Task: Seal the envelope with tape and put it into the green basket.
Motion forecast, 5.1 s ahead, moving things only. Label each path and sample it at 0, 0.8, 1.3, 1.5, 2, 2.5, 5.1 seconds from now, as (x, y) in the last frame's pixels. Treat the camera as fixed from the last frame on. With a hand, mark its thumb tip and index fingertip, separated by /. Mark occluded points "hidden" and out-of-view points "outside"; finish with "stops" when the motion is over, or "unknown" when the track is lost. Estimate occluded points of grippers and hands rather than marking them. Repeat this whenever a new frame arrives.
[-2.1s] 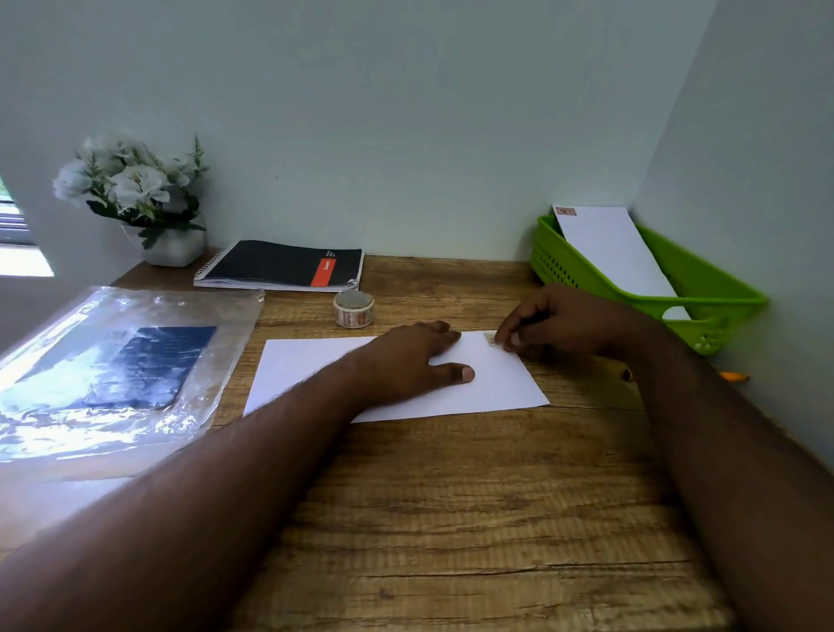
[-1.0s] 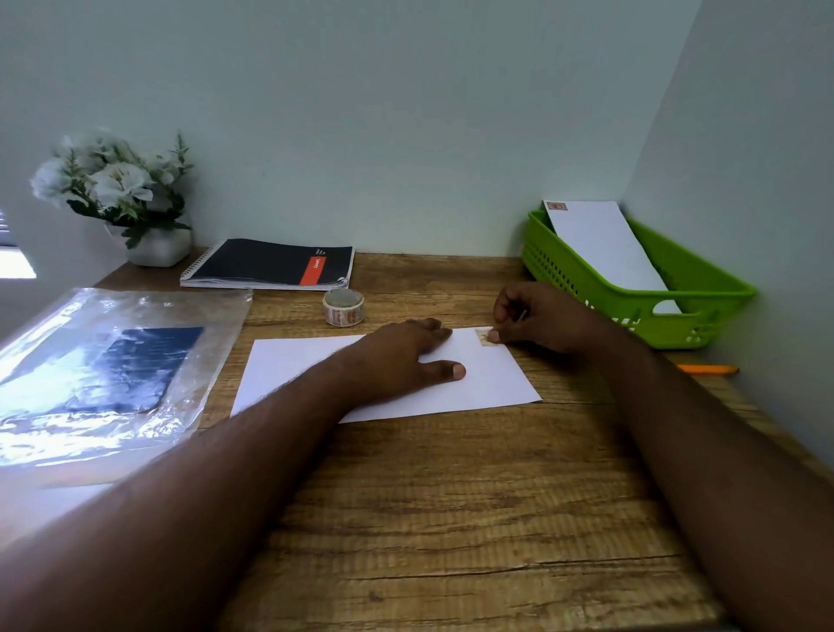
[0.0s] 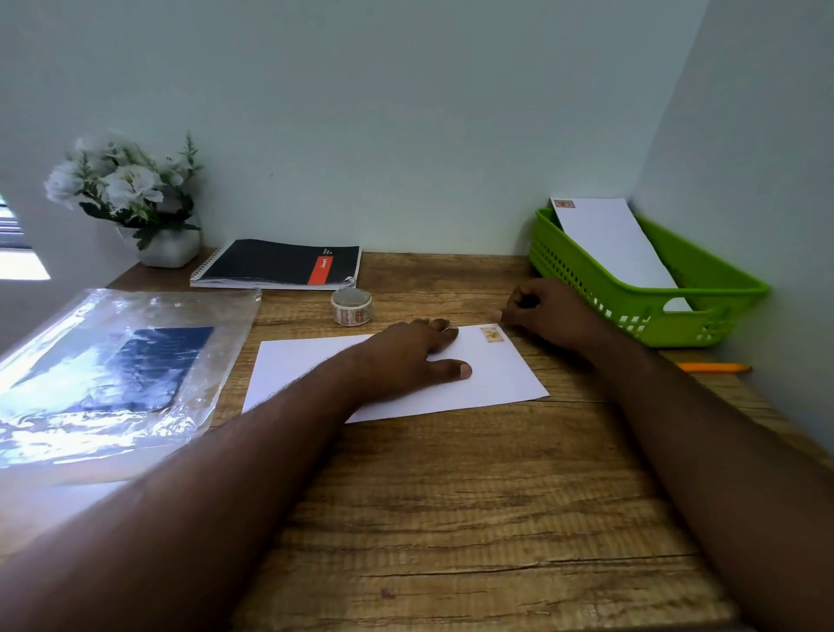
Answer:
white envelope with yellowish stamp: (396, 374) (396, 374) (396, 374) (393, 386) (399, 413) (402, 405) (632, 241)
left hand: (467, 364)/(460, 324) (466, 363)/(459, 324) (470, 365)/(460, 322) (468, 363)/(442, 308) (451, 333)/(442, 326) (448, 333)/(447, 326) (636, 230)/(647, 231)
right hand: (493, 313)/(510, 318) (481, 317)/(510, 323) (500, 352)/(526, 346) (493, 345)/(516, 346) (485, 301)/(495, 305) (483, 301)/(479, 303) (707, 256)/(696, 252)

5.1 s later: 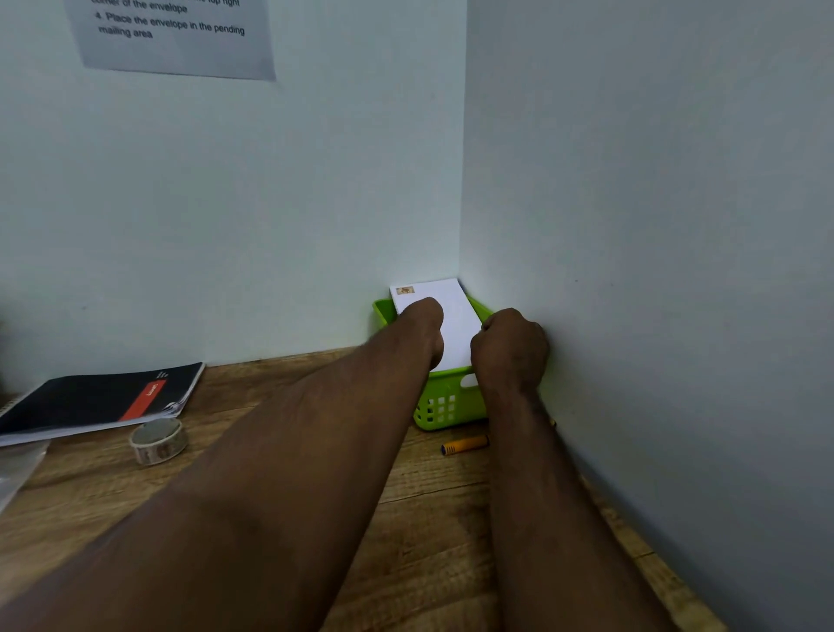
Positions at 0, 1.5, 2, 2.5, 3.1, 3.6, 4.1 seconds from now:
small patterned tape roll: (158, 442) (163, 429) (509, 414) (541, 456) (542, 457) (544, 463) (553, 475)
orange pen: (480, 442) (480, 442) (480, 442) (495, 446) (497, 442) (496, 450) (499, 459)
left hand: (440, 314)/(441, 316) (110, 480)/(109, 421) (398, 464)/(393, 435) (474, 451)/(448, 436) (469, 447)/(453, 431) (464, 457)/(450, 443) (464, 465)/(450, 443)
right hand: (495, 330)/(491, 326) (113, 451)/(145, 387) (481, 432)/(509, 372) (518, 472)/(542, 394) (522, 484)/(542, 395) (519, 491)/(546, 395) (527, 507)/(557, 402)

